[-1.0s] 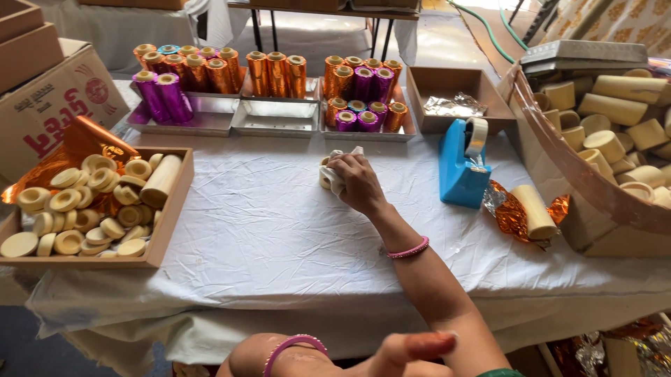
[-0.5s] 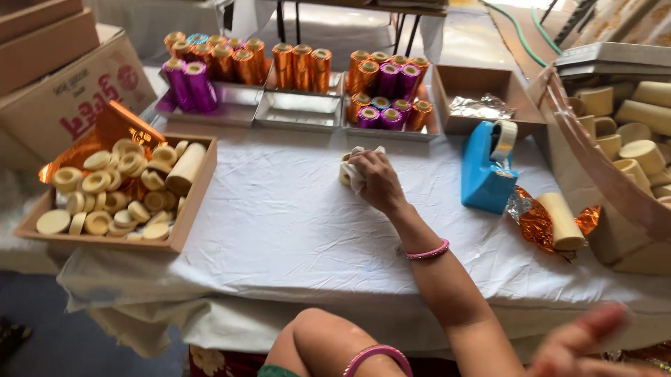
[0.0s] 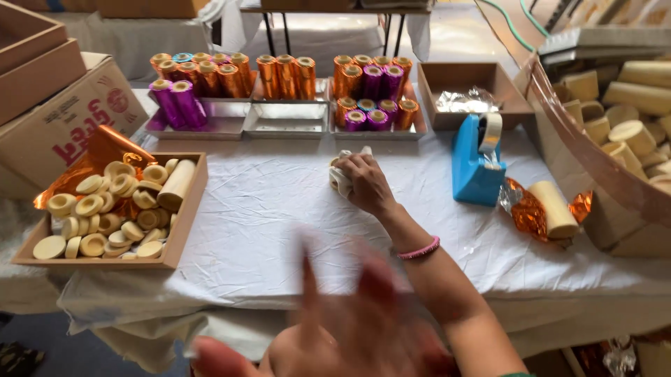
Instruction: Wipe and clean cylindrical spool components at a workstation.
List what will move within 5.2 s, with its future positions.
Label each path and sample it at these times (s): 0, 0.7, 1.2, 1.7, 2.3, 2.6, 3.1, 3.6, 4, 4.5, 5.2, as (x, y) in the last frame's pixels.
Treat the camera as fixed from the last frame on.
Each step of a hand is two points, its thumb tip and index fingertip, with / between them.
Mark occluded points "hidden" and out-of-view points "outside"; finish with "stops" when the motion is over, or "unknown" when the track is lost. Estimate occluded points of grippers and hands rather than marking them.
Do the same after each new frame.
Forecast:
small beige wooden cylinder: (335, 176) (346, 160) (336, 169) (339, 171) (324, 162) (329, 171) (337, 162) (341, 160) (332, 163) stops
white wiping cloth: (345, 173) (364, 164) (352, 168) (349, 184) (341, 175) (354, 161) (351, 167) (359, 164) (349, 163) (340, 165) (346, 164)
right hand: (340, 179)/(338, 162) (362, 157)/(366, 147) (348, 173)/(343, 155) (349, 175)/(341, 160) (349, 171)/(347, 161) (349, 174)/(344, 170) (354, 164)/(352, 151) (362, 162)/(353, 162) (356, 169)/(355, 159) (341, 175)/(334, 153) (344, 172)/(344, 165)

